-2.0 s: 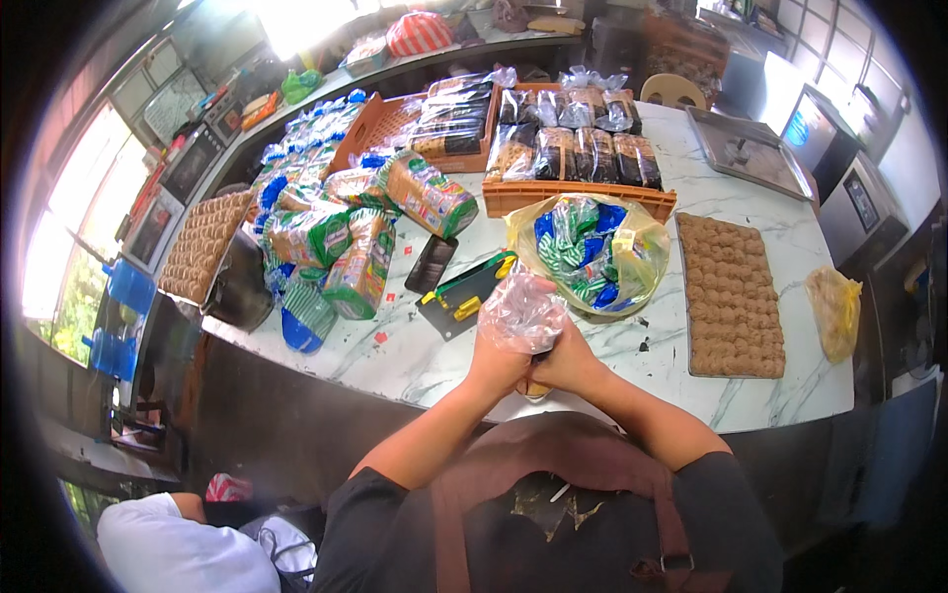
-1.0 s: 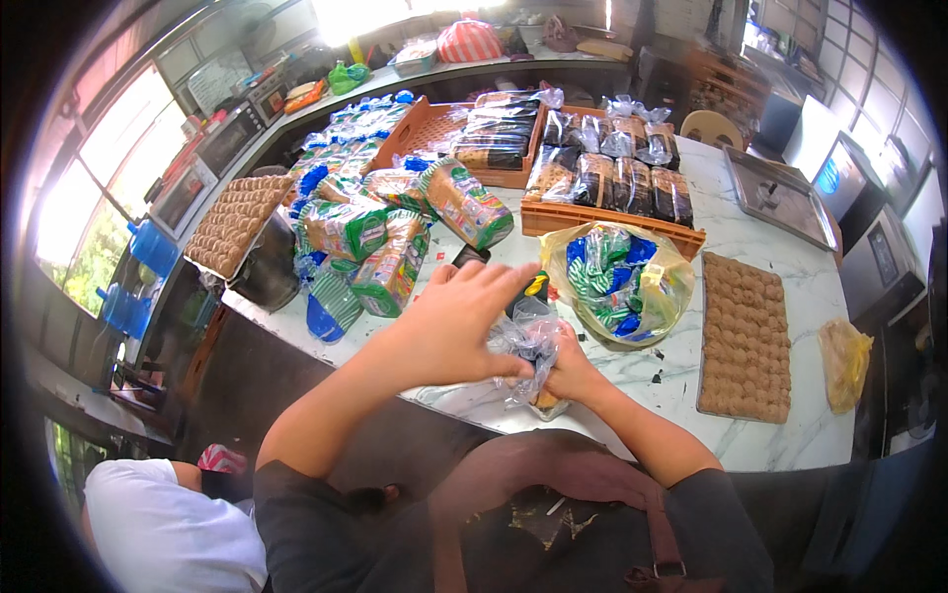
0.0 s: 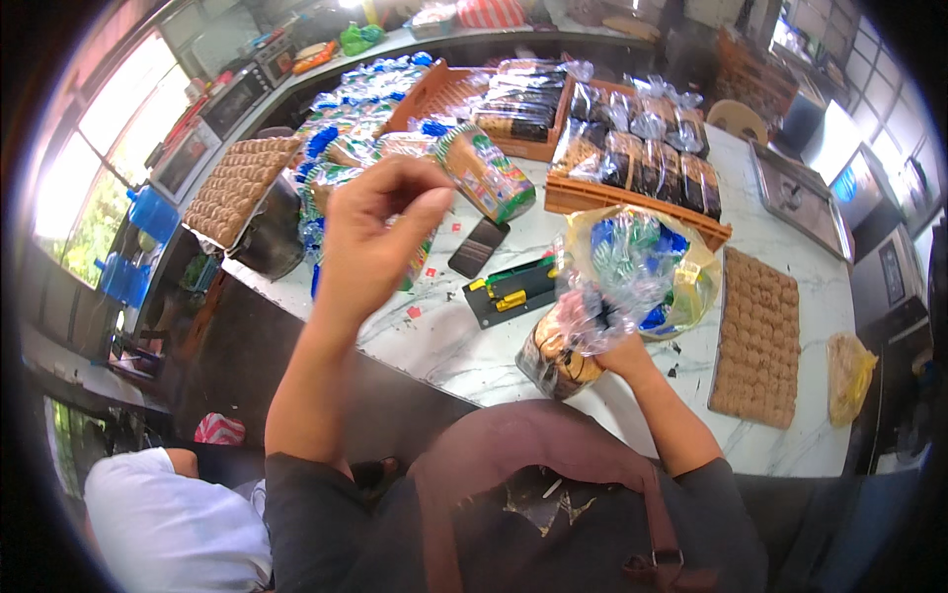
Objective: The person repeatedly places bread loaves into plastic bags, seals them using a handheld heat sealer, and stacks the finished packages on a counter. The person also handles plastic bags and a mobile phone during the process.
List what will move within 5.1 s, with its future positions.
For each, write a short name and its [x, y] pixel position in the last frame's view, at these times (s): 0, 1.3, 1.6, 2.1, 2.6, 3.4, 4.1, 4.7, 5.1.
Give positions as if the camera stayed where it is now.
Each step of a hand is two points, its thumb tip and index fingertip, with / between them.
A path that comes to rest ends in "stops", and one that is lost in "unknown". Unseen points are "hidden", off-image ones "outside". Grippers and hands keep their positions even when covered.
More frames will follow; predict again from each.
raisin bread loaf in black and clear bag: [560, 359] [530, 374] [517, 367] [550, 349] [575, 363] [557, 358] [558, 364] [536, 381] [537, 428]
left hand: [448, 197]/[447, 194] [552, 382]/[567, 336] [557, 396]/[583, 368] [543, 389]/[563, 353] [517, 356]/[568, 355] [476, 362]/[504, 358] [473, 361]/[512, 339] [474, 391]/[523, 385] [553, 388]/[585, 402]
right hand: [574, 317]/[569, 304] [573, 349]/[576, 355] [574, 351]/[565, 349] [589, 305]/[569, 316] [533, 378]/[535, 368] [515, 353]/[522, 347] [499, 349]/[506, 340] [552, 379]/[564, 361] [579, 415]/[576, 415]

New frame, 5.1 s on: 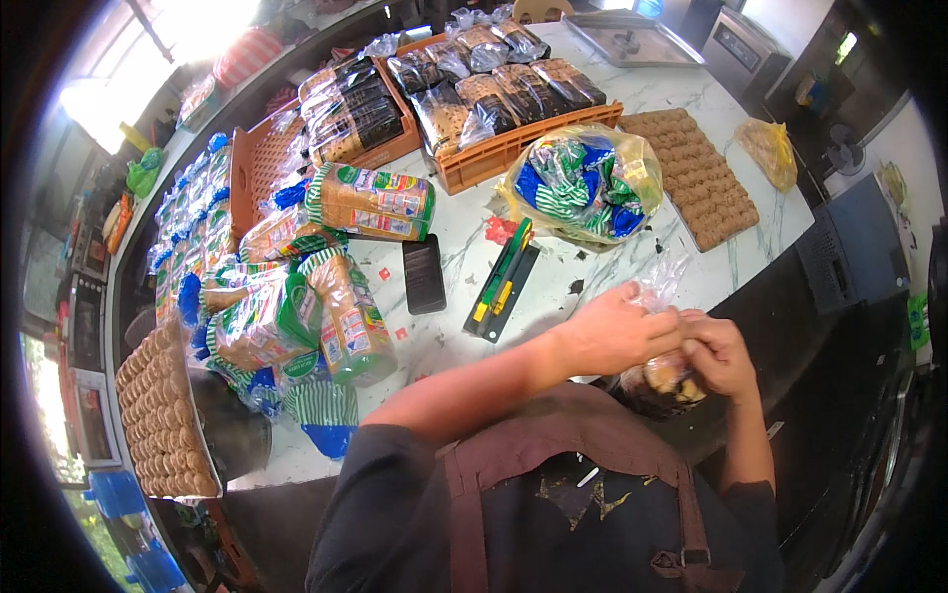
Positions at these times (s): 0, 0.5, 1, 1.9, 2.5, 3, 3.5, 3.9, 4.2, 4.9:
raisin bread loaf in black and clear bag: [661, 380] [586, 339] [606, 340] [603, 330] [630, 347] [646, 359] [653, 356] [638, 383] [623, 379] [603, 338]
green and black bag sealer: [502, 283] [502, 283] [502, 283] [502, 283] [523, 277] stops
left hand: [643, 341]/[677, 330] [482, 316]/[481, 314] [510, 329]/[506, 332] [503, 323]/[498, 325] [512, 340]/[521, 310] [586, 331]/[600, 328] [586, 342]/[584, 355] [567, 356]/[588, 349] [552, 352]/[565, 351] [502, 317]/[495, 317]
right hand: [685, 343]/[675, 345] [499, 321]/[508, 320] [535, 334]/[542, 332] [530, 330]/[535, 330] [583, 334]/[584, 333] [610, 337]/[614, 337] [602, 353]/[597, 345] [596, 356]/[574, 351] [575, 354]/[558, 351] [519, 318]/[525, 319]

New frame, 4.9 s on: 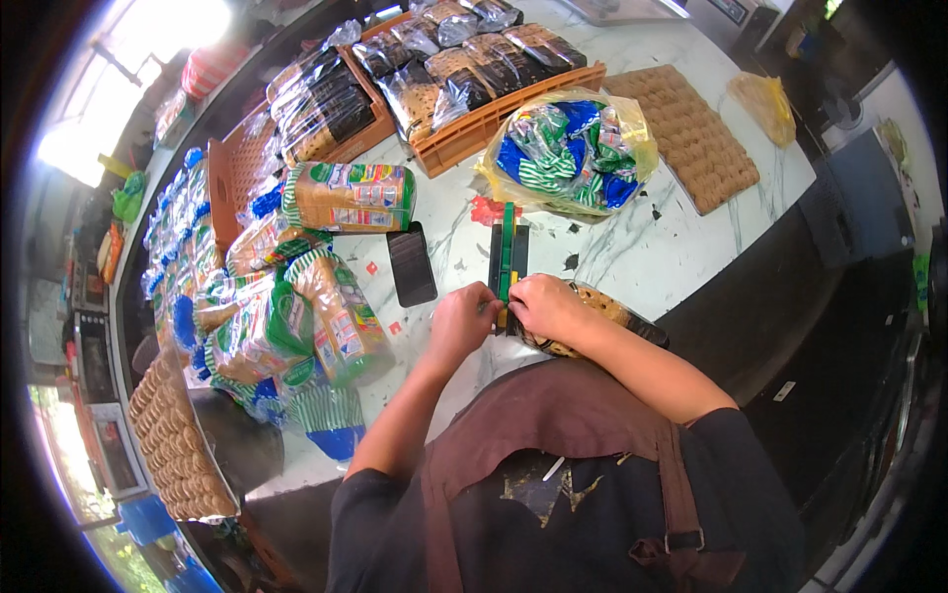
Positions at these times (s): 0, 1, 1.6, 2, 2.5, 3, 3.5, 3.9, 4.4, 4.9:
raisin bread loaf in black and clear bag: [601, 317] [613, 339] [633, 333] [642, 333] [628, 355] [632, 346] [616, 338] [685, 306] [423, 126] [234, 175]
left hand: [493, 304]/[487, 304] [512, 313]/[526, 290] [583, 320]/[584, 320] [589, 315]/[581, 320] [585, 319]/[612, 311] [589, 324]/[586, 319] [611, 338]/[607, 331] [646, 352]/[655, 242] [481, 177]/[436, 120] [196, 200]/[204, 174]
right hand: [512, 304]/[518, 304] [579, 314]/[575, 310] [600, 322]/[602, 317] [603, 321]/[603, 317] [606, 330]/[592, 324] [596, 325]/[598, 320] [621, 326]/[620, 324] [729, 277]/[727, 267] [288, 252]/[207, 220] [552, 161]/[575, 124]

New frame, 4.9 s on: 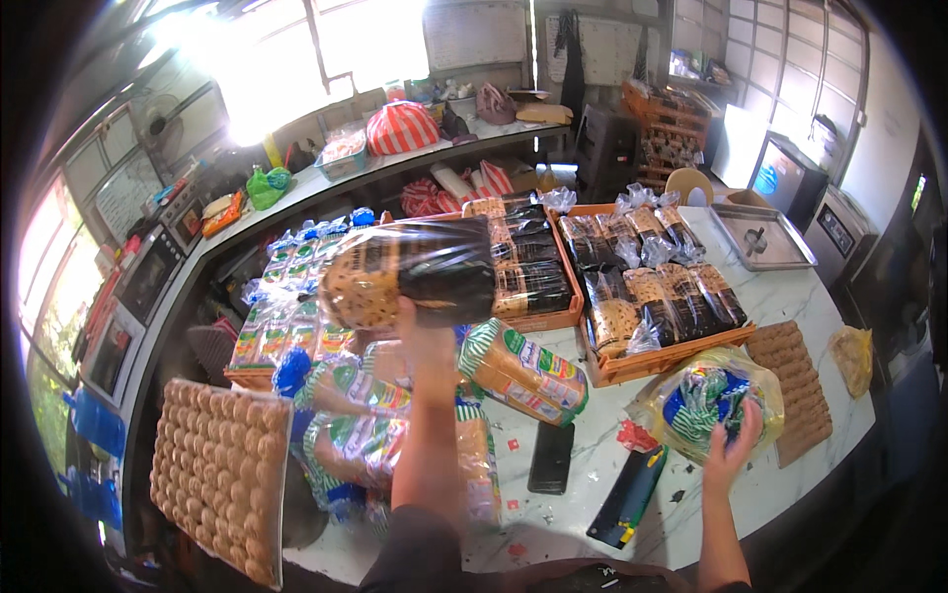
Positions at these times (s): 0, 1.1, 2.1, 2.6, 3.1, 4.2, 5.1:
raisin bread loaf in black and clear bag: [407, 273] [412, 234] [428, 225] stops
bread loaf in green-striped bag with blue top: [523, 371] [523, 371] [523, 371] [523, 371] [507, 370] [722, 455] [722, 490]
left hand: [400, 300]/[412, 274] [432, 253]/[418, 257] [450, 250]/[448, 235] [431, 353]/[426, 346] [444, 319]/[436, 327] [812, 403]/[805, 395] [729, 460]/[732, 445]
right hand: [720, 428]/[746, 403] [661, 559]/[690, 542] [650, 524]/[690, 511] [685, 521]/[685, 519] outside [689, 536]/[723, 485] [760, 450]/[755, 444]

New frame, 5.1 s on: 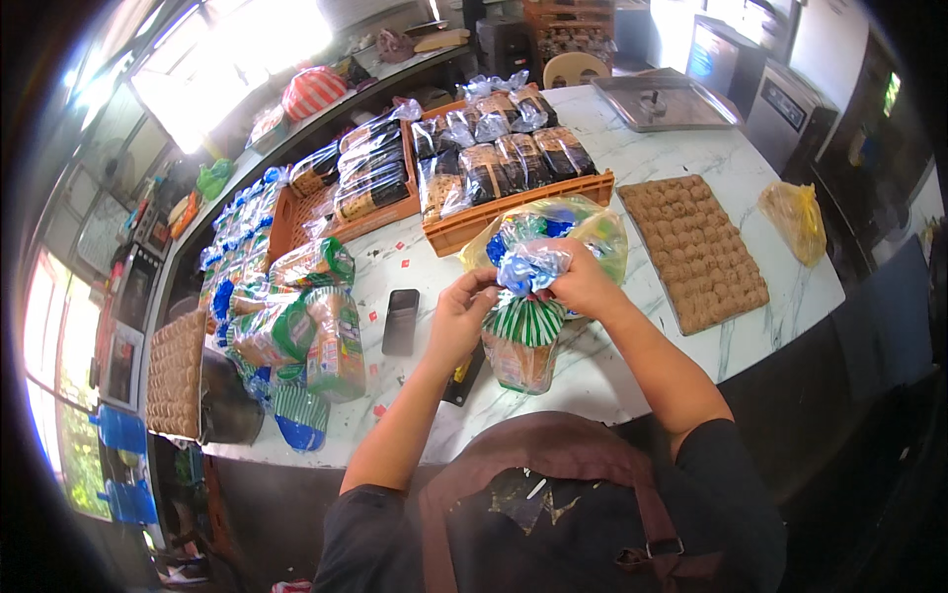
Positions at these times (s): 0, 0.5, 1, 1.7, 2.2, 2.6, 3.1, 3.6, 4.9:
bread loaf in green-striped bag with blue top: [521, 335] [521, 342] [522, 347] [483, 347] [509, 342] [548, 350] [559, 363] [558, 372] [545, 365]
left hand: [494, 291]/[503, 276] [503, 310]/[506, 286] [513, 318]/[507, 321] [415, 352]/[420, 344] [396, 403]/[400, 396] [407, 388]/[406, 382] [464, 322]/[468, 315] [400, 312]/[391, 303] [465, 321]/[461, 295]
right hand: [522, 276]/[511, 269] [512, 319]/[507, 258] [534, 320]/[528, 305] [539, 320]/[531, 290] [568, 310]/[579, 286] [621, 348]/[632, 341] [630, 357]/[645, 340] [590, 412]/[597, 400] [552, 434]/[571, 416]

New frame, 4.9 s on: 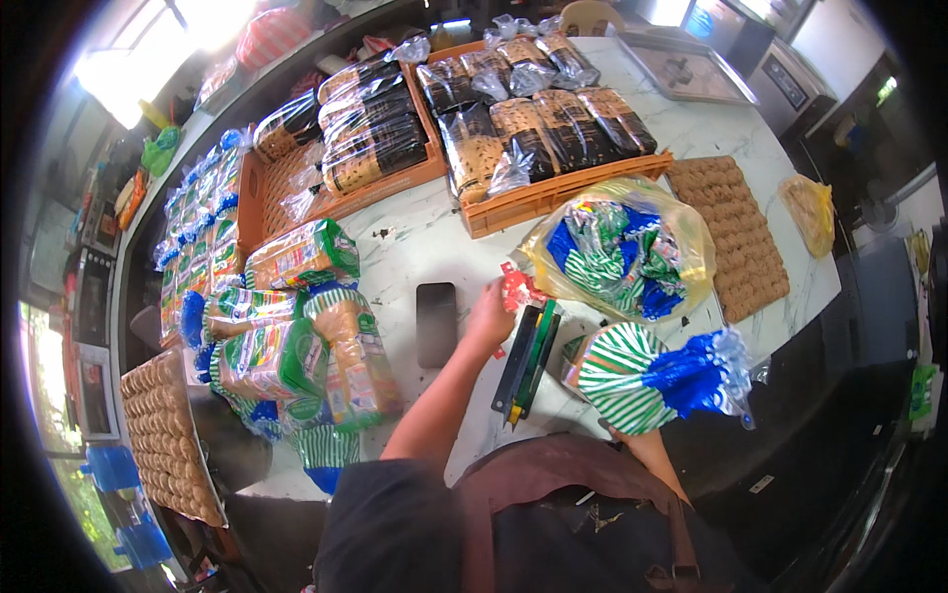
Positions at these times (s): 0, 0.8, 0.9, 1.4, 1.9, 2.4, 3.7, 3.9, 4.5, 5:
green and black bag sealer: [526, 360] [526, 360] [532, 366] [502, 363] [504, 359] [490, 340] stops
bread loaf in green-striped bag with blue top: [628, 377] [629, 376] [629, 375] [614, 366] [594, 354] stops
yellow plastic bag of empty wrappers: [619, 251] [619, 251] [619, 251] [619, 251] [619, 251] [619, 251] [648, 246] [641, 243] stops
left hand: [509, 315]/[499, 282] [541, 310]/[517, 275] [546, 339]/[529, 291] [494, 343]/[481, 290] [492, 329]/[482, 298] [424, 369]/[421, 362] [541, 244]/[535, 221] [549, 252]/[549, 227] [544, 260]/[544, 239] [543, 258]/[545, 240]
right hand: [609, 429]/[622, 407] [602, 417]/[612, 392] [597, 412]/[607, 387] [585, 392]/[595, 355] [586, 380]/[608, 324] [632, 389]/[632, 394] [623, 257]/[610, 252] [595, 267]/[593, 266] [585, 265]/[587, 267] [582, 262]/[582, 247]

